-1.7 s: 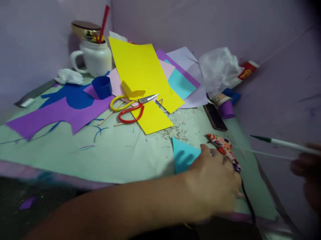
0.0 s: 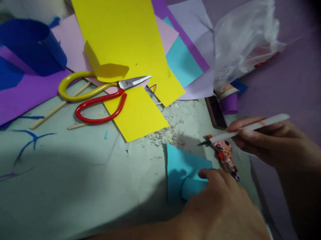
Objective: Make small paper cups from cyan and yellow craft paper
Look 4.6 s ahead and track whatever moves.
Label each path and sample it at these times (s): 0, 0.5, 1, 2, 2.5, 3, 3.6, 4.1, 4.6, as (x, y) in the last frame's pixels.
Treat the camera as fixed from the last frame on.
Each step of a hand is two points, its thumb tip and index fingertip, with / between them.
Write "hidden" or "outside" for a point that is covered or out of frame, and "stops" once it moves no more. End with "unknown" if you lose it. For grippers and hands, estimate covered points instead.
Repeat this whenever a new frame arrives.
white marker pen: (246, 129) (295, 145) (257, 126) (244, 125) stops
cyan paper tube: (193, 188) hidden hidden (157, 64) stops
cyan paper sheet with traced outlines: (183, 168) (183, 168) (183, 168) (190, 154) (192, 148) (201, 114) (155, 119) (155, 118) (160, 119)
red and yellow scissors: (110, 90) (110, 90) (110, 90) (110, 90) (90, 87) (99, 89) (115, 92) (121, 89) (129, 93)
left hand: (257, 214)/(231, 199) (223, 62)/(192, 45) (185, 64)/(164, 38) (82, 30)/(77, 39) (90, 84)/(74, 75) unknown
right hand: (238, 133)/(230, 129) (279, 153)/(284, 132) (243, 134)/(250, 119) unknown

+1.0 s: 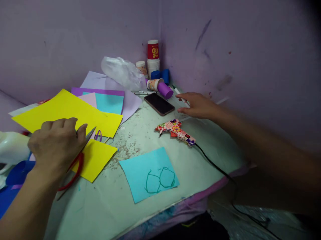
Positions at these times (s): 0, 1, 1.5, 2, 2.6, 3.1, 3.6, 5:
white marker pen: (182, 97) (176, 101) stops
cyan paper sheet with traced outlines: (149, 174) (140, 160) (136, 154) (118, 136) (106, 155) (107, 154) (109, 152) (133, 111)
red and yellow scissors: (78, 157) (78, 157) (58, 172) (58, 172) (58, 171) (57, 169) (59, 169) hidden
left hand: (85, 126)/(74, 121) (29, 162)/(35, 162) (48, 176)/(39, 178) unknown

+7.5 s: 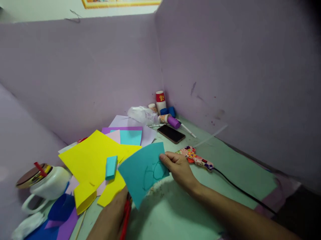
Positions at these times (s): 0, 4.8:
cyan paper sheet with traced outlines: (143, 171) (134, 211)
right hand: (160, 154)/(168, 166) (152, 177)/(152, 172)

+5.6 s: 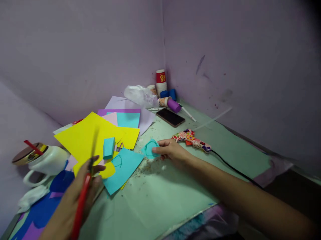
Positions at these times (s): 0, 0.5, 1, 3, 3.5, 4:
red and yellow scissors: hidden (132, 179) (131, 177) hidden (83, 187) (89, 173)
small cyan paper disc: (151, 149) (151, 149) (147, 158) (156, 159) (170, 175) (166, 170)
right hand: (151, 151)/(152, 152) (148, 154)/(150, 154) (144, 161)/(146, 161) (156, 163)/(157, 158) (176, 180)/(167, 169) (177, 179)/(170, 169)

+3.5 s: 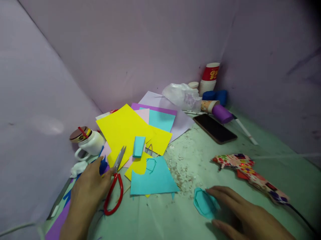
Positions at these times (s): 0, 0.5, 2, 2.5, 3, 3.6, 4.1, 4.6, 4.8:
cyan paper tube: (139, 147) (139, 146) hidden (200, 201) (214, 205) (218, 205) (221, 204) (290, 228) (301, 239)
small cyan paper disc: (205, 203) (216, 210) stops
left hand: (113, 166)/(106, 159) (146, 139)/(138, 132) unknown
right hand: (215, 216)/(202, 194) (220, 218)/(208, 198) (224, 216)/(217, 209) (223, 211)/(216, 199) (203, 209)/(185, 183) (226, 210)/(187, 182) (228, 212)/(200, 181) (282, 228)/(264, 187) outside/(279, 201)

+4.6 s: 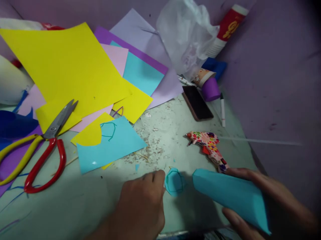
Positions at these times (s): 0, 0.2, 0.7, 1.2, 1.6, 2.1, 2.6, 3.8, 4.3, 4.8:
cyan paper tube: (232, 197) (233, 202) (191, 199) (183, 192) (182, 192) (180, 190) (180, 189) hidden hidden (168, 159)
left hand: (154, 189)/(161, 183) (160, 185)/(165, 175) (155, 192)/(165, 182) (152, 197)/(167, 184) (158, 204)/(164, 203) (157, 205)/(164, 208) (155, 203)/(167, 198) unknown
right hand: (229, 199)/(235, 170) (229, 209)/(239, 181) (198, 208)/(187, 182) (187, 195)/(173, 173) (184, 194)/(175, 173) (183, 192)/(174, 170) (183, 194)/(173, 166) (216, 190)/(233, 152) (210, 185)/(214, 155) (235, 185)/(225, 149)

